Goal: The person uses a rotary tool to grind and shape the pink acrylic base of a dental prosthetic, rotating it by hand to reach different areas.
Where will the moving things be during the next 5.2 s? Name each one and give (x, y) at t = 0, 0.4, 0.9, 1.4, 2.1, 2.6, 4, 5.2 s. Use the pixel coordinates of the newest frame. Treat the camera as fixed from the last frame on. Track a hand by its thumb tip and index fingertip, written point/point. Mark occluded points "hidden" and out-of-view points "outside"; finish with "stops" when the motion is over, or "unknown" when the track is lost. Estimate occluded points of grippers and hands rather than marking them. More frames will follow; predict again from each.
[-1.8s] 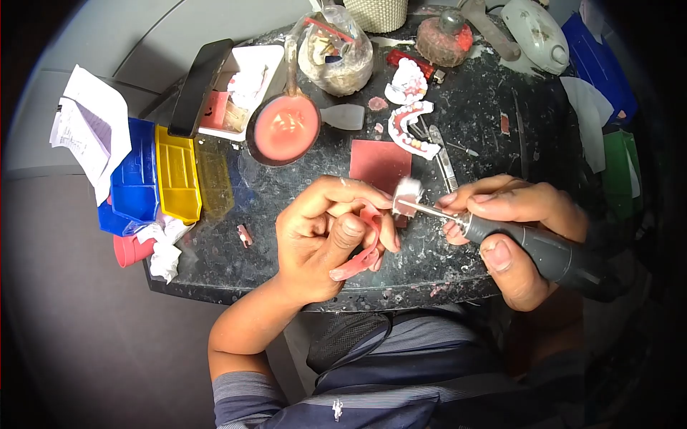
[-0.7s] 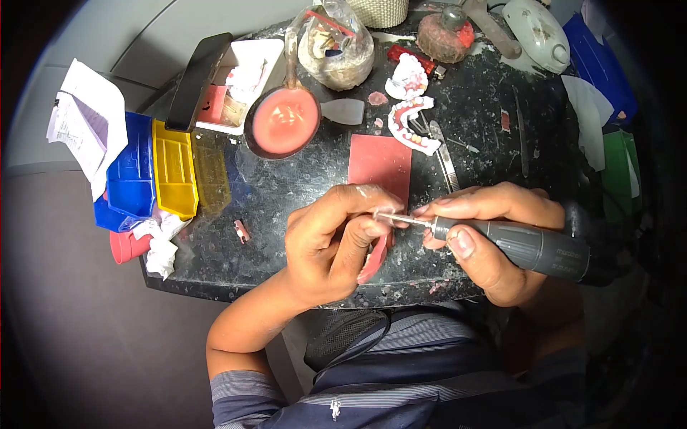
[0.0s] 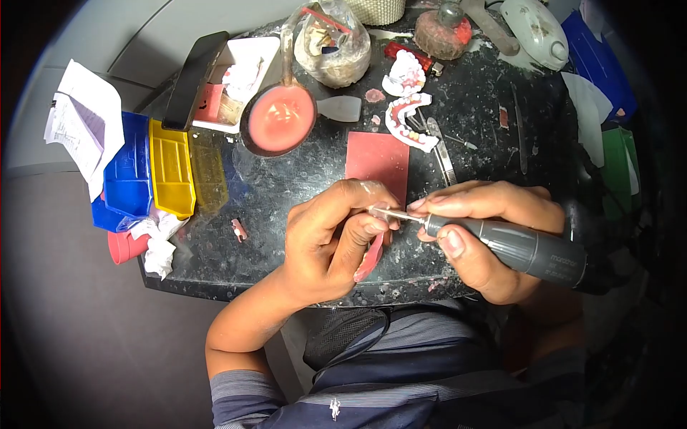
pink acrylic partial denture: (375, 248) (372, 250) (364, 250) (368, 260) (370, 261) (371, 261) (372, 258) (380, 236)
dark gray rotary tool: (510, 243) (511, 241) (541, 214) (521, 232) (515, 236) (519, 233) (523, 236) (593, 195)
left hand: (382, 216)/(388, 207) (381, 219)/(389, 204) (375, 220)/(386, 211) (384, 230)/(394, 223) (388, 228)/(398, 220) (390, 231)/(397, 221) (383, 227)/(399, 218) (377, 240)/(394, 215)
right hand: (444, 229)/(445, 209) (443, 228)/(445, 208) (496, 195)/(474, 191) (462, 227)/(449, 212) (446, 222)/(438, 209) (447, 221)/(445, 210) (460, 223)/(452, 214) (564, 177)/(529, 160)

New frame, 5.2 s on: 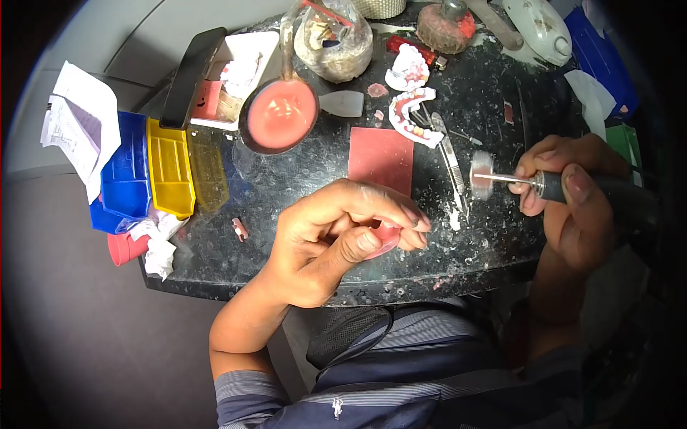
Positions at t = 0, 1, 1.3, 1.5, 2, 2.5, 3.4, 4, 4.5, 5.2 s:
pink acrylic partial denture: (386, 236) (382, 252) (379, 255) (376, 254) (376, 213) (388, 219) (366, 225) (413, 219) (405, 217) (349, 229)
dark gray rotary tool: (603, 195) (536, 241) (531, 246) (534, 254) (545, 249) (528, 268) (586, 233) (515, 203) (520, 208) (558, 234)
left hand: (384, 241)/(401, 214) (383, 222)/(392, 207) (382, 220)/(396, 210) (385, 225)/(392, 213) (375, 207)/(363, 189) (378, 216)/(363, 196) (341, 190)/(345, 165) (404, 242)/(398, 195) (413, 243)/(412, 214) (396, 249)/(370, 202)
right hand: (575, 176)/(540, 158) (478, 241)/(463, 214) (469, 254)/(453, 223) (476, 271)/(456, 239) (495, 225)/(482, 192) (469, 257)/(463, 215) (539, 221)/(504, 178) (427, 243)/(432, 240) (435, 234)/(438, 224) (504, 233)/(495, 214)

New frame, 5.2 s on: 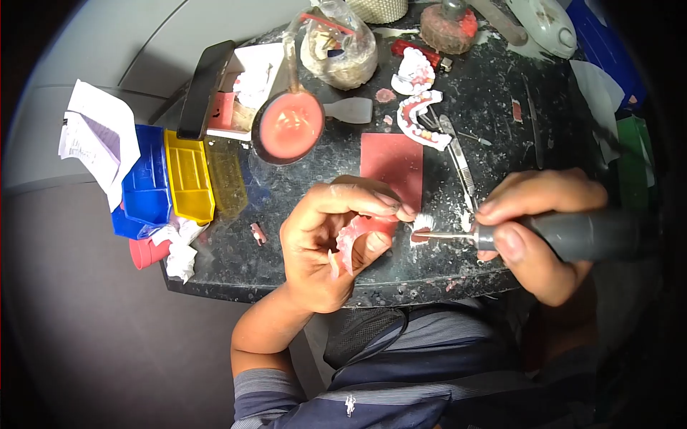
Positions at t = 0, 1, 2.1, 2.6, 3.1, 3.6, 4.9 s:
pink acrylic partial denture: (354, 234) (386, 261) (383, 254) (384, 259) (388, 253) (388, 252) (378, 248)
dark gray rotary tool: (558, 236) (528, 264) (529, 255) (529, 269) (527, 283) (531, 275) (554, 263)
left hand: (399, 252)/(374, 208) (400, 243)/(396, 216) (383, 223)/(394, 206) (386, 224)/(397, 209) (374, 218)/(390, 201) (371, 221)/(393, 202) (402, 245)/(394, 208)
right hand: (502, 236)/(494, 216) (457, 263)/(459, 225) (466, 244)/(459, 214) (469, 254)/(459, 219) (463, 265)/(461, 223) (468, 263)/(460, 230) (497, 253)/(488, 221)

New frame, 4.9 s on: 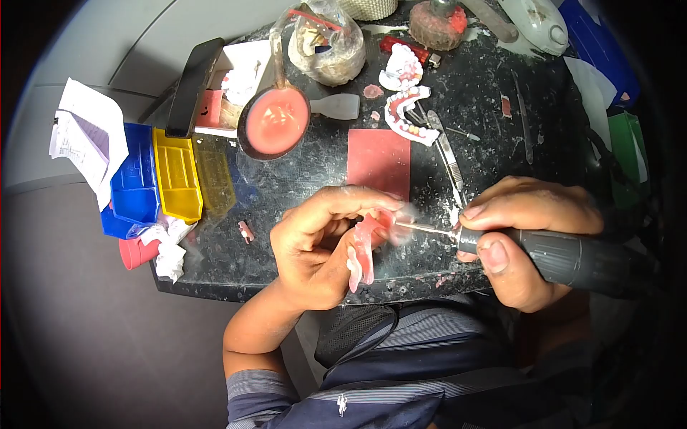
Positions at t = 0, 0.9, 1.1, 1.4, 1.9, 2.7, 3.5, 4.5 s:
pink acrylic partial denture: (364, 242) (377, 253) (377, 251) (377, 250) (377, 247) (390, 235) (397, 245) (393, 246)
dark gray rotary tool: (545, 255) (527, 264) (528, 259) (528, 257) (532, 249) (533, 256) (522, 271) (518, 264)
left hand: (389, 239)/(380, 202) (381, 229)/(405, 211) (382, 233)/(407, 214) (384, 238)/(401, 214) (387, 236)/(404, 210) (383, 250)/(405, 244) (389, 254)/(411, 255) (384, 258)/(405, 255)
right hand: (486, 246)/(476, 213) (454, 248)/(454, 215) (456, 244)/(453, 215) (454, 240)/(453, 215) (465, 232)/(458, 211) (461, 272)/(467, 236) (436, 274)/(437, 247) (445, 294)/(452, 250)

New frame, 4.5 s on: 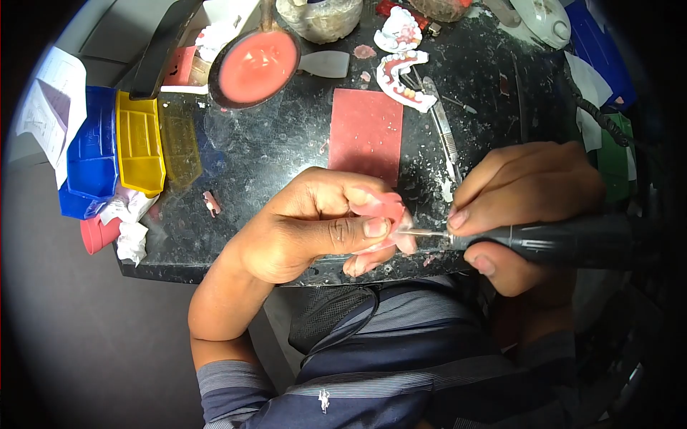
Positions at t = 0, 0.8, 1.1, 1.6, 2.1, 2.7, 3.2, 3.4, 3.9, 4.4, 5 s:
pink acrylic partial denture: (392, 218) (393, 218) (392, 215) (394, 217) (398, 216) (395, 218) (388, 215) (387, 216) (392, 213) (385, 197) (380, 192)
dark gray rotary tool: (547, 242) (538, 244) (541, 236) (536, 243) (534, 243) (556, 251) (548, 243) (543, 248) (535, 250) (535, 254) (538, 256)
left hand: (384, 231)/(403, 229) (392, 235)/(407, 233) (394, 233)/(404, 232) (392, 235)/(401, 235) (395, 235)/(403, 233) (395, 235)/(402, 240) (392, 233)/(403, 226) (391, 234)/(401, 229) (394, 229)/(402, 227) (395, 213)/(406, 215) (388, 204)/(404, 212)
right hand: (466, 275)/(469, 224) (455, 268)/(456, 223) (461, 256)/(462, 216) (458, 260)/(454, 218) (454, 251)/(456, 215) (493, 302)/(492, 245) (468, 276)/(474, 225) (466, 274)/(468, 226) (451, 254)/(451, 222) (453, 274)/(454, 225) (456, 260)/(462, 210)

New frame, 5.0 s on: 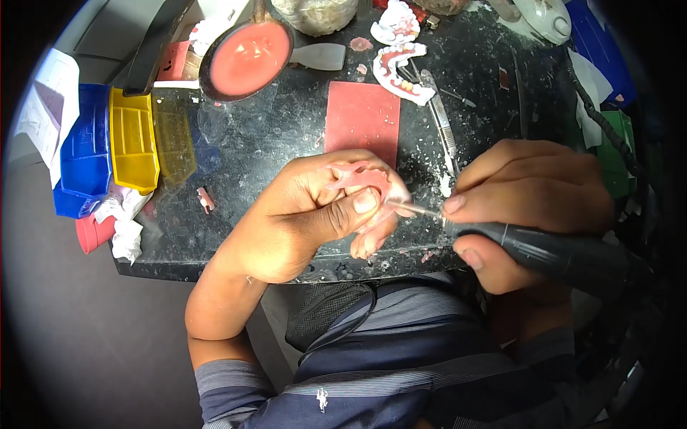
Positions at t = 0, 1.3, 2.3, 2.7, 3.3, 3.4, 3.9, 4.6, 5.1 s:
pink acrylic partial denture: (377, 186) (374, 182) (366, 177) (367, 177) (371, 175) (368, 180) (380, 163) (391, 172) (395, 176)
dark gray rotary tool: (542, 253) (548, 262) (541, 253) (536, 269) (588, 223) (588, 220) (591, 206) (568, 203) (571, 198)
left hand: (385, 198)/(402, 207) (390, 199)/(401, 195) (378, 186)/(400, 195) (388, 195)/(396, 194) (383, 214)/(409, 168) (383, 231)/(405, 179) (362, 189)/(376, 177) (369, 199)/(385, 193) (373, 199)/(388, 196)
right hand: (457, 257)/(463, 205) (460, 288)/(471, 229) (451, 266)/(462, 213) (447, 272)/(464, 223) (528, 261)/(527, 174) (532, 260)/(528, 172) (558, 215)/(535, 138) (515, 224)/(491, 164) (525, 211)/(500, 169)

